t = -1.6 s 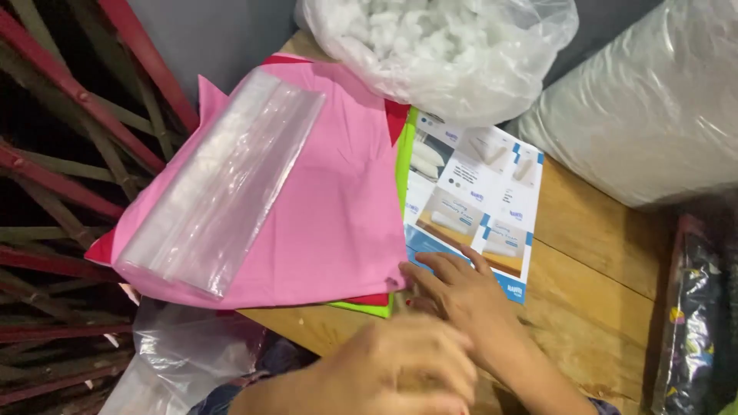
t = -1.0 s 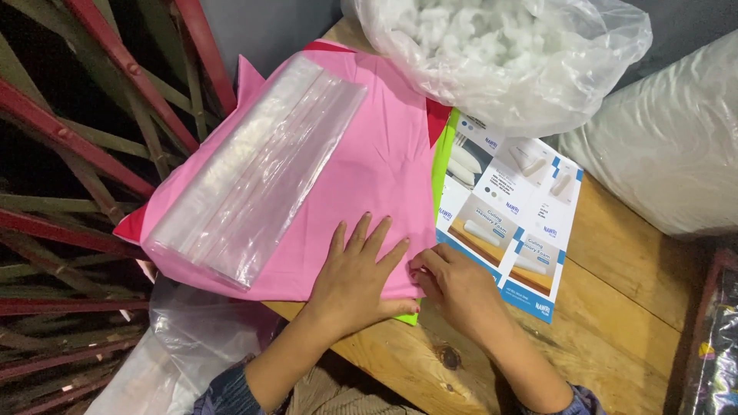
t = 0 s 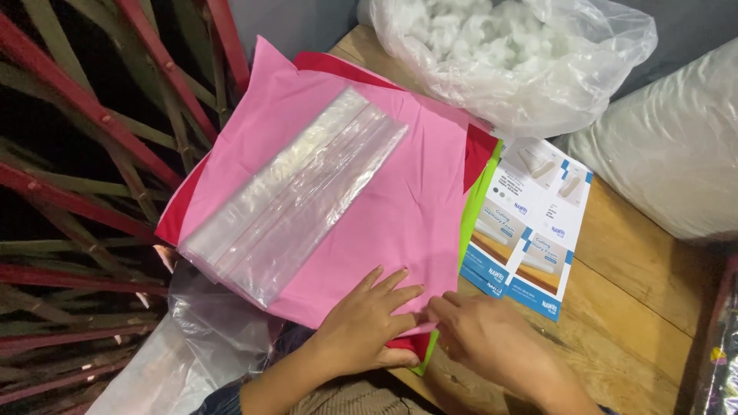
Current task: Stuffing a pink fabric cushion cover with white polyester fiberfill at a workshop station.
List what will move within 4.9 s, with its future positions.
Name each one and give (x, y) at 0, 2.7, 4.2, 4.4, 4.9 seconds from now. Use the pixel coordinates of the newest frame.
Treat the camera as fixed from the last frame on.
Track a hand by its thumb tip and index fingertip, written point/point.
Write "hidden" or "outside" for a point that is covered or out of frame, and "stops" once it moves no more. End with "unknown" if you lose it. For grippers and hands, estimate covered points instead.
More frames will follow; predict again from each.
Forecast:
pink fabric cushion cover: (352, 207) (653, 331) (601, 294) (592, 290) (580, 289)
stack of clear plastic bags: (297, 196) (490, 264) stops
left hand: (416, 363)/(416, 324) (494, 146)/(563, 133) (640, 245)/(630, 255) (619, 241)/(613, 248) (605, 235)/(607, 236)
right hand: (452, 337)/(445, 327) outside (608, 259)/(625, 251) (606, 251)/(619, 252) (601, 250)/(611, 242)

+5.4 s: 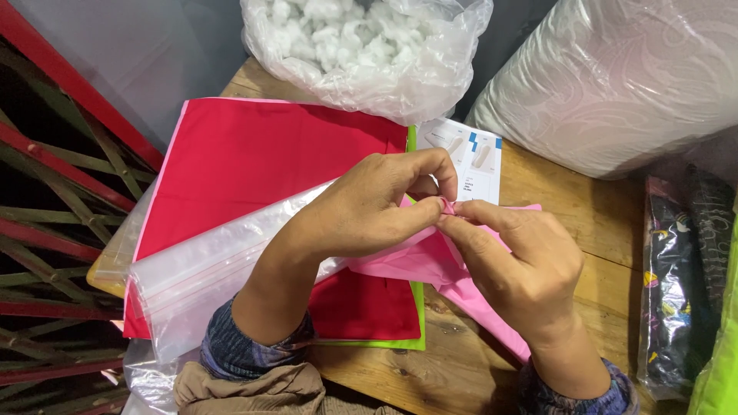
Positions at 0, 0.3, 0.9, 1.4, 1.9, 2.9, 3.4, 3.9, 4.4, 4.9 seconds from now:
pink fabric cushion cover: (444, 261) (448, 264) (411, 228) (430, 259) (445, 254) (511, 257) (587, 256) (558, 231) (443, 243) (489, 184)
left hand: (437, 205)/(445, 208) (444, 217)/(444, 218) (293, 104)/(305, 100) (441, 191)/(446, 172) (458, 190)/(444, 203) (452, 228)/(466, 213) (454, 198)/(494, 182) (420, 158)/(425, 144) (318, 124)/(363, 69) (326, 120)/(319, 81)
right hand: (454, 220)/(443, 218) (466, 224)/(467, 225) (471, 208)/(462, 202) (495, 199)/(481, 207) (531, 182)/(530, 192) (653, 180)/(647, 154) unknown

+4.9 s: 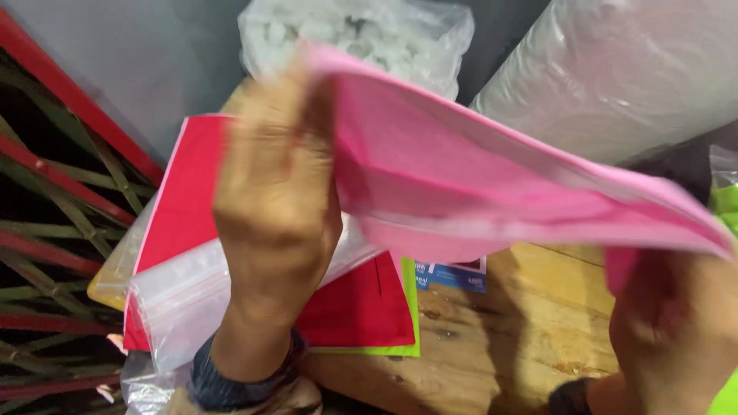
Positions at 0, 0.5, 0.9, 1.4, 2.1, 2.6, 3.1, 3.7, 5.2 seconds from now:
pink fabric cushion cover: (473, 184) (422, 253) (423, 233) (437, 234) (448, 229) (467, 214) (472, 217) (473, 226) (478, 241)
left hand: (321, 126)/(313, 91) (363, 275)/(364, 257) (358, 239)/(361, 210) (386, 213)/(394, 207) (384, 215)/(407, 185) (381, 219)/(409, 194) (399, 222)/(416, 198) (399, 197)/(411, 196) (400, 226)/(415, 219)
right hand: (665, 258)/(622, 257) (479, 308)/(478, 293) (453, 282)/(457, 257) (486, 267)/(490, 240) (513, 268)/(516, 227) (541, 263)/(531, 238) (563, 264)/(552, 237) (557, 260)/(558, 229) (563, 271)/(557, 247)

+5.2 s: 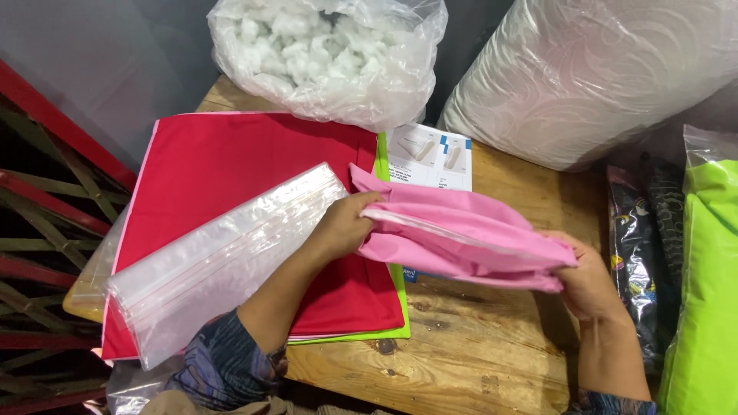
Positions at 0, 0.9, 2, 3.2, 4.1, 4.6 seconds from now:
pink fabric cushion cover: (455, 234) (449, 235) (459, 252) (456, 252) (452, 255) (467, 249)
left hand: (377, 225)/(392, 217) (398, 226)/(402, 220) (409, 249)/(423, 228) (371, 211)/(385, 205) (385, 214)/(396, 204) (389, 253)/(393, 242)
right hand: (540, 258)/(533, 234) (491, 259)/(512, 212) (552, 255)/(535, 232) (523, 274)/(517, 252) (513, 286)/(513, 258) (539, 250)/(528, 239)

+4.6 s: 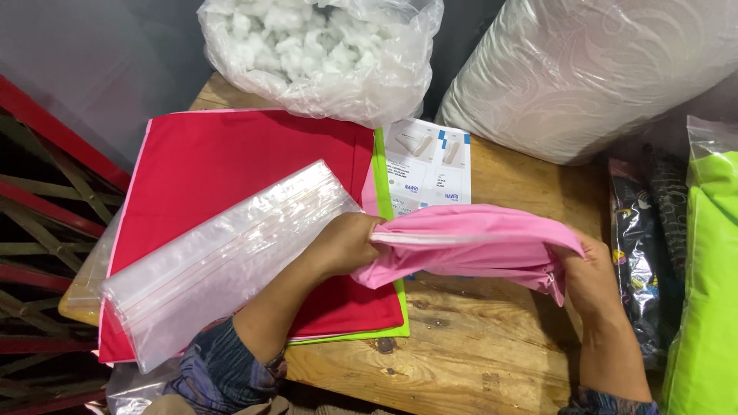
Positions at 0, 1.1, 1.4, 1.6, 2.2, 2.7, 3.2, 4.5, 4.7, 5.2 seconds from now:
pink fabric cushion cover: (467, 246) (465, 248) (443, 239) (450, 245) (464, 268) (450, 254) (457, 245) (470, 241) (460, 235) (457, 238)
left hand: (387, 250)/(391, 239) (386, 254)/(395, 224) (388, 216)/(393, 204) (397, 226)/(403, 215) (409, 291)/(411, 262) (395, 230)/(406, 211) (366, 212)/(385, 207) (381, 230)/(387, 177) (380, 227)/(386, 192) (382, 234)/(389, 221)
right hand: (540, 246)/(529, 235) (530, 252)/(535, 234) (505, 277)/(498, 255) (470, 274)/(478, 231) (522, 249)/(523, 233) (521, 254)/(519, 232) (544, 270)/(538, 217) (582, 285)/(583, 266) (539, 268)/(542, 271) (512, 275)/(517, 254)

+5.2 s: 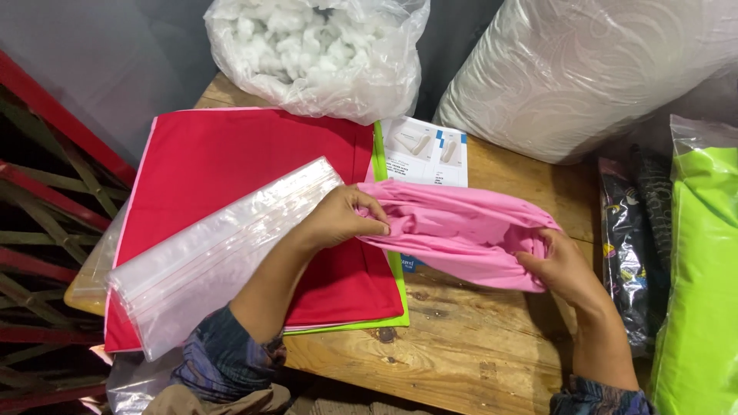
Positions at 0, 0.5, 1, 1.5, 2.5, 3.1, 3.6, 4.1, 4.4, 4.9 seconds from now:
pink fabric cushion cover: (455, 234) (453, 247) (448, 246) (449, 246) (446, 244) (448, 241) (428, 239) stops
plastic bag of white fiberfill: (317, 52) (317, 52) (317, 52) (317, 52) (317, 52) (317, 52) (317, 52) (306, 50) (305, 52) outside
left hand: (384, 229)/(391, 216) (385, 240)/(390, 227) (395, 250)/(400, 240) (400, 251)/(404, 231) (395, 260)/(398, 232) (406, 233)/(406, 212) (295, 117)/(285, 98) (229, 53)/(178, 48) (239, 54)/(213, 53) outside
right hand: (508, 270)/(513, 251) (521, 258)/(514, 242) (478, 262)/(483, 232) (500, 250)/(496, 231) (489, 262)/(489, 224) (458, 254)/(454, 222) (348, 133)/(333, 91) (369, 96)/(387, 11) (372, 78)/(393, 43) outside

